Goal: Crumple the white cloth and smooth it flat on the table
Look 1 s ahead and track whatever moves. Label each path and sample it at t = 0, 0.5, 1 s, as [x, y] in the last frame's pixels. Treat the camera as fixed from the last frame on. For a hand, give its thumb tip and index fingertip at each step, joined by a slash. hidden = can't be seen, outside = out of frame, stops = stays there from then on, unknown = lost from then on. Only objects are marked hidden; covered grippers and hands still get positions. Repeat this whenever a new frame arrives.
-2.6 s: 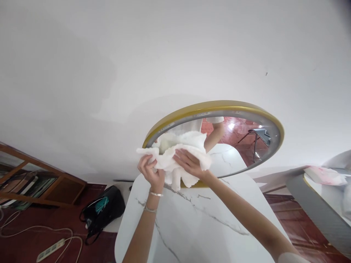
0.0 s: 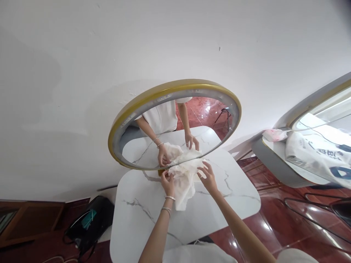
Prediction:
left hand: [172, 173]/[168, 172] [169, 174]/[169, 176] [164, 183]/[165, 184]

